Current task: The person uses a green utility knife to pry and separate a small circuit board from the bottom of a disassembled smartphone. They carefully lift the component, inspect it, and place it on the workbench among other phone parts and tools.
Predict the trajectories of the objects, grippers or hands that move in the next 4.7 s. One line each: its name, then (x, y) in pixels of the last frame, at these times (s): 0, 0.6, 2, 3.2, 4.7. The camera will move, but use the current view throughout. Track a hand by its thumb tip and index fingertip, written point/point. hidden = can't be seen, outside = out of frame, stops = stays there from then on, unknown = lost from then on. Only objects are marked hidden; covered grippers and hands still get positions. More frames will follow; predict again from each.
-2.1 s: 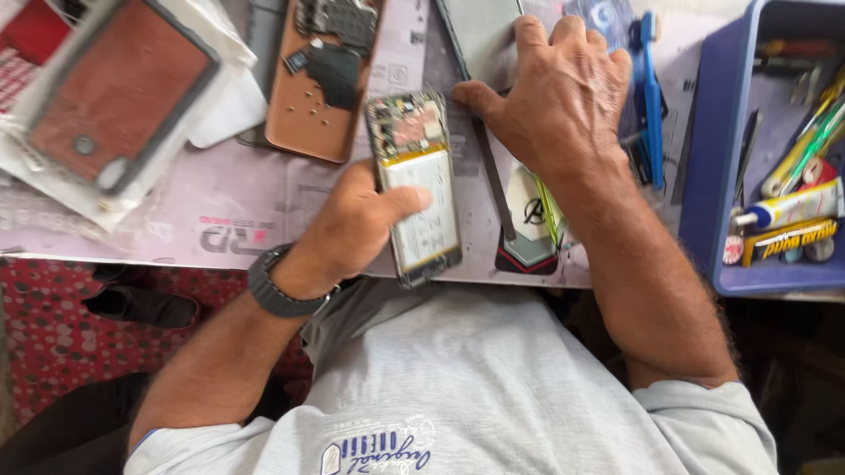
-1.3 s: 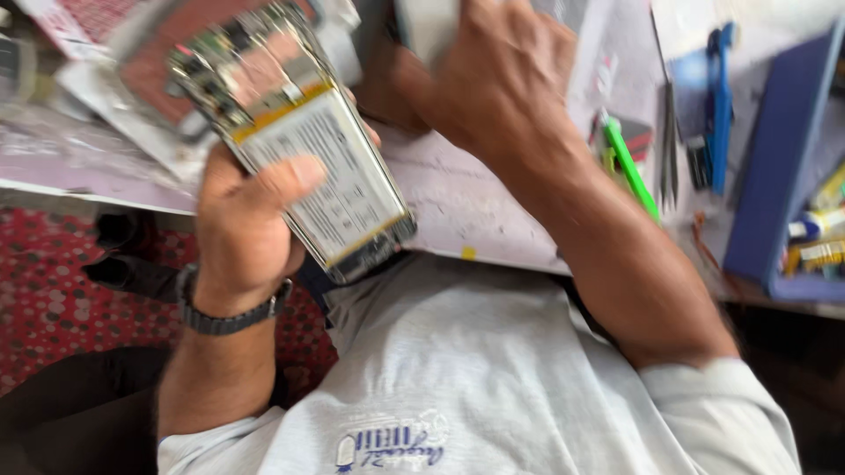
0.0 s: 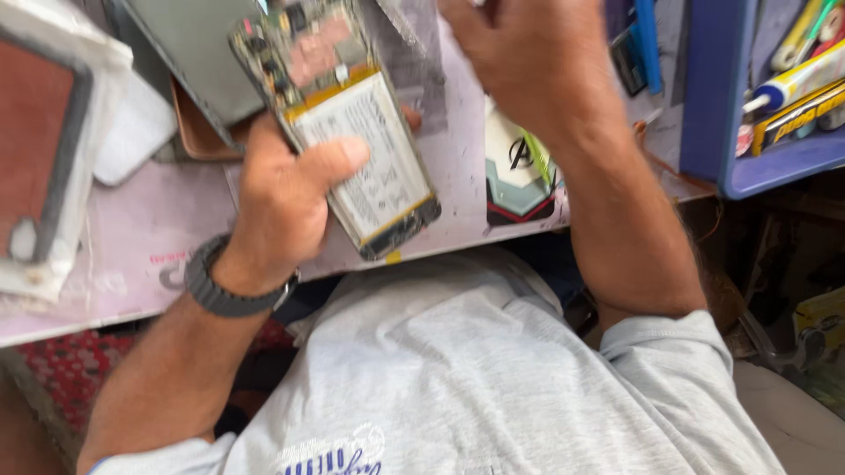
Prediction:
disassembled smartphone with exposed battery: (337, 121) (354, 146) (403, 174) hidden (445, 133)
yellow-green precision screwdriver: (539, 158) (539, 158) (600, 159) (554, 207) (548, 213)
small black circuit board module: (400, 231) (405, 247) (426, 240) hidden (447, 196)
left hand: (350, 153)/(385, 98) (371, 174)/(399, 131) (391, 163)/(398, 162) unknown
right hand: (446, 5)/(469, 5) (512, 170)/(524, 143) (565, 155)/(572, 140) (543, 209)/(624, 180) (541, 215)/(632, 181)

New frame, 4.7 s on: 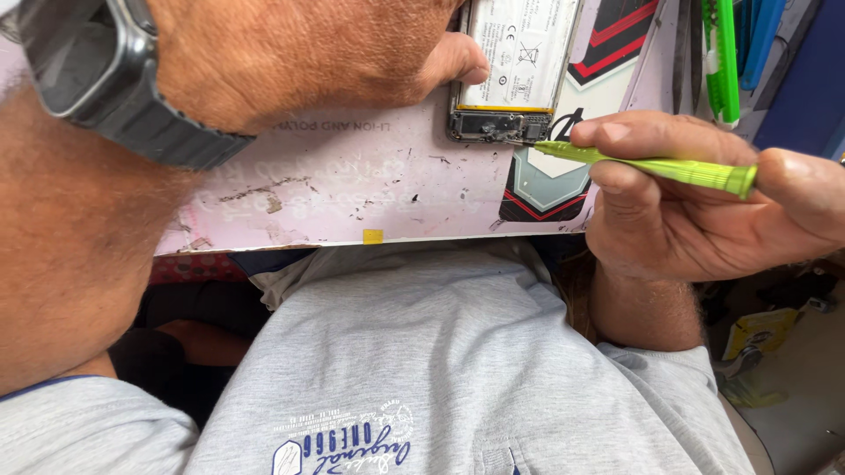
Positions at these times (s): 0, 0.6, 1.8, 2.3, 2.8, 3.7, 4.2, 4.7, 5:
green utility knife: (721, 55) (721, 55) (721, 55) (721, 37) (687, 61) (674, 143) (609, 123) (674, 194) (668, 141)
yellow-green precision screwdriver: (647, 166) (684, 154) (601, 52) (601, 52) (601, 52) (601, 52) (616, 14) (707, 6) (707, 6)
left hand: (456, 74)/(452, 23) (468, 84)/(466, 13) (486, 81)/outside (481, 90)/(517, 39) (453, 127)/(511, 29) (445, 122)/(484, 30) (447, 115)/(502, 51) (453, 118)/(482, 48) (452, 125)/(489, 33)
right hand: (626, 169)/(798, 143) (658, 162)/(825, 147) (713, 56)/(743, 43) (684, 71)/(727, 45) (671, 84)/(705, 47) (663, 185)/(688, 101) (572, 97)/(604, 90) (617, 165)/(616, 131) (580, 127)/(592, 105)

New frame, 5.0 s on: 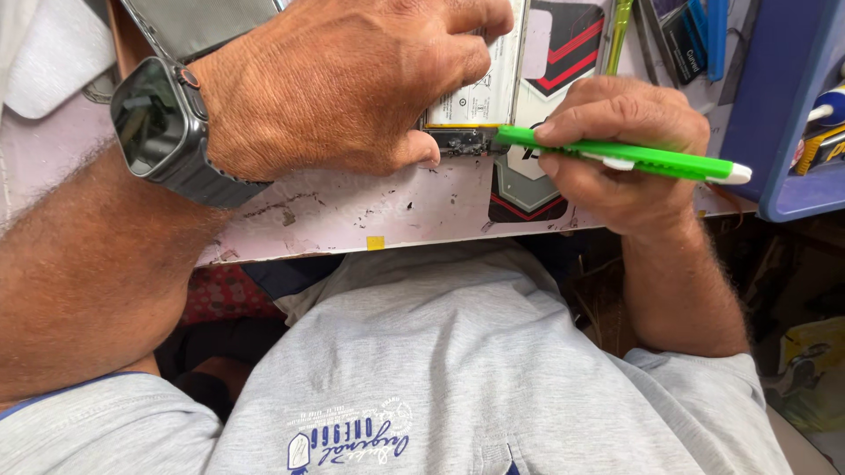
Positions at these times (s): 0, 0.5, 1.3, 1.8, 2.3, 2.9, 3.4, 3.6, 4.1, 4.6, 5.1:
green utility knife: (621, 154) (609, 146) (609, 80) (589, 77) (582, 79) (569, 88) (619, 128) (612, 161) (588, 142) (593, 143) (598, 110)
left hand: (431, 159)/(451, 81) (431, 159)/(456, 77) (449, 118)/(432, 111) (420, 134)/(425, 133) (420, 151)/(434, 129) (424, 150)/(431, 132) (425, 168)/(431, 129) (422, 169)/(427, 137) (419, 170)/(423, 136) (415, 166)/(423, 135) (419, 167)/(432, 137)
right hand: (546, 149)/(551, 130) (533, 149)/(536, 127) (541, 112)/(536, 86) (525, 107)/(519, 93) (528, 98)/(524, 94) (523, 99)/(517, 100) (547, 132)/(545, 113) (539, 160)/(545, 135) (511, 156)/(514, 129) (516, 158)/(519, 130) (531, 128)/(521, 112)

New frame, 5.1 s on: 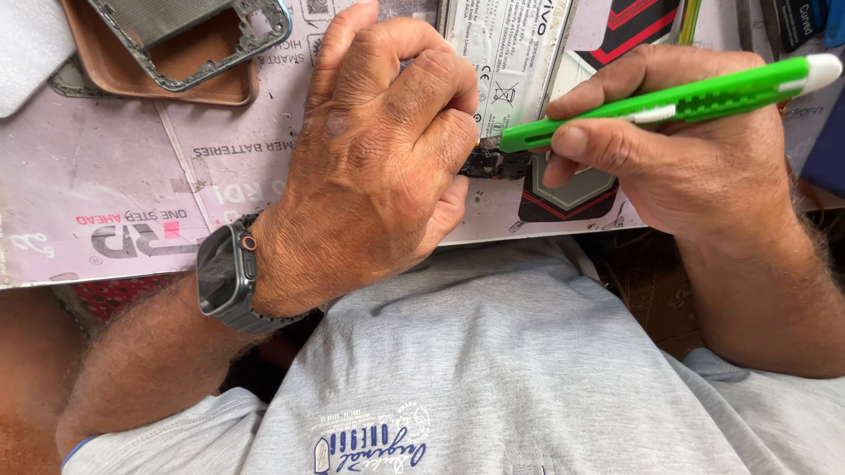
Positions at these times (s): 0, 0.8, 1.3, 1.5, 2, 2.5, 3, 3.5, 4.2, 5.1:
green utility knife: (667, 106) (662, 86) (650, 85) (651, 86) (558, 188) (575, 177) (555, 189) (557, 195) (559, 190) (571, 189)
left hand: (437, 175)/(450, 143) (429, 178)/(456, 137) (430, 178)/(455, 137) (435, 176)/(450, 146) (434, 170)/(454, 141) (437, 153)/(439, 150) (434, 155)/(438, 130) (442, 145)/(448, 125) (434, 146)/(453, 140) (438, 147)/(446, 132)
right hand: (574, 127)/(563, 104) (569, 105)/(567, 95) (572, 105)/(564, 95) (572, 108)/(569, 98) (497, 176)/(510, 154) (501, 168)/(535, 138) (493, 177)/(532, 157) (485, 176)/(532, 171) (499, 174)/(532, 158) (514, 161)/(549, 153)

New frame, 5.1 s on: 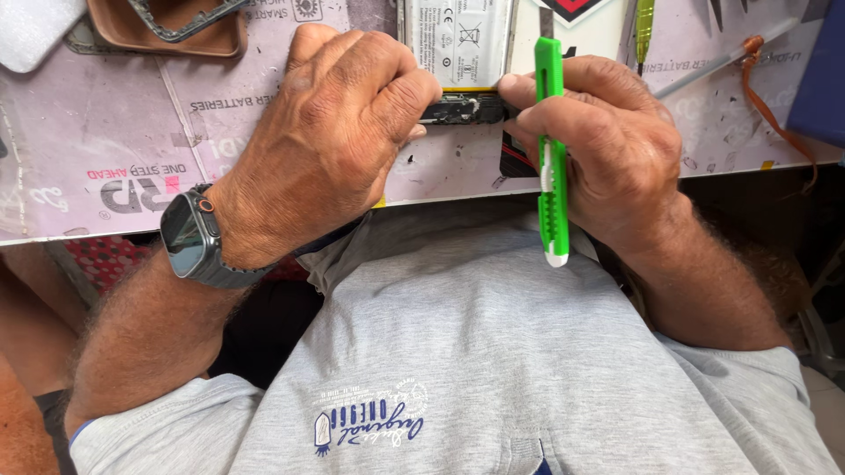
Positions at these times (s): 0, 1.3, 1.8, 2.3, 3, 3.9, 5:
green utility knife: (552, 148) (544, 151) (543, 150) (543, 149) (571, 150) (592, 73) (653, 139)
small black circuit board module: (462, 110) (464, 109) (464, 108) (464, 115) (441, 53) (431, 68) outside
left hand: (422, 115)/(427, 96) (435, 129)/(434, 97) (438, 128)/(433, 94) (434, 115)/(425, 112) (399, 82)/(394, 65) (358, 70)/(400, 84) outside
right hand: (496, 126)/(527, 111) (485, 126)/(513, 112) (490, 124)/(516, 109) (488, 122)/(519, 113) (503, 122)/(545, 111) (492, 64)/(535, 14) (571, 103)/(634, 67)

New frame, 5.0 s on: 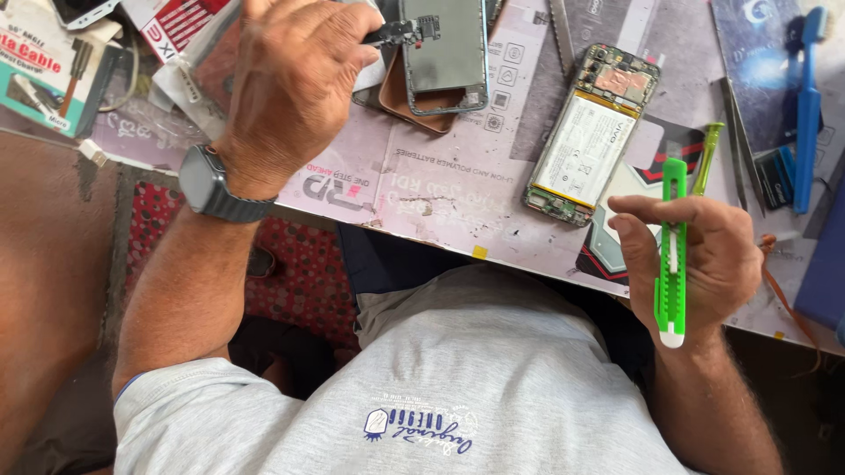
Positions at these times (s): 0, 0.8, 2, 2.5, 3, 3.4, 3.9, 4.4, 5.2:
disassembled smartphone with exposed battery: (593, 135) (593, 135) (575, 134) (576, 163) (546, 148) (559, 133) (572, 119) (564, 126) (560, 129)
green utility knife: (673, 251) (735, 223) hidden hidden hidden (696, 199) (697, 176) (716, 211) (689, 212)
small black circuit board module: (403, 30) (421, 82) stops
left hand: (372, 48)/(375, 37) (460, 148)/(474, 110) (515, 217)/(535, 166) (556, 149)/(563, 137) (545, 118)/(584, 130) (556, 106)/(591, 113) (558, 144)/(609, 105) (547, 145)/(599, 103) (546, 145)/(596, 110)
right hand: (623, 219)/(665, 206) (720, 201)/(738, 198) (590, 87)/(618, 75) unknown

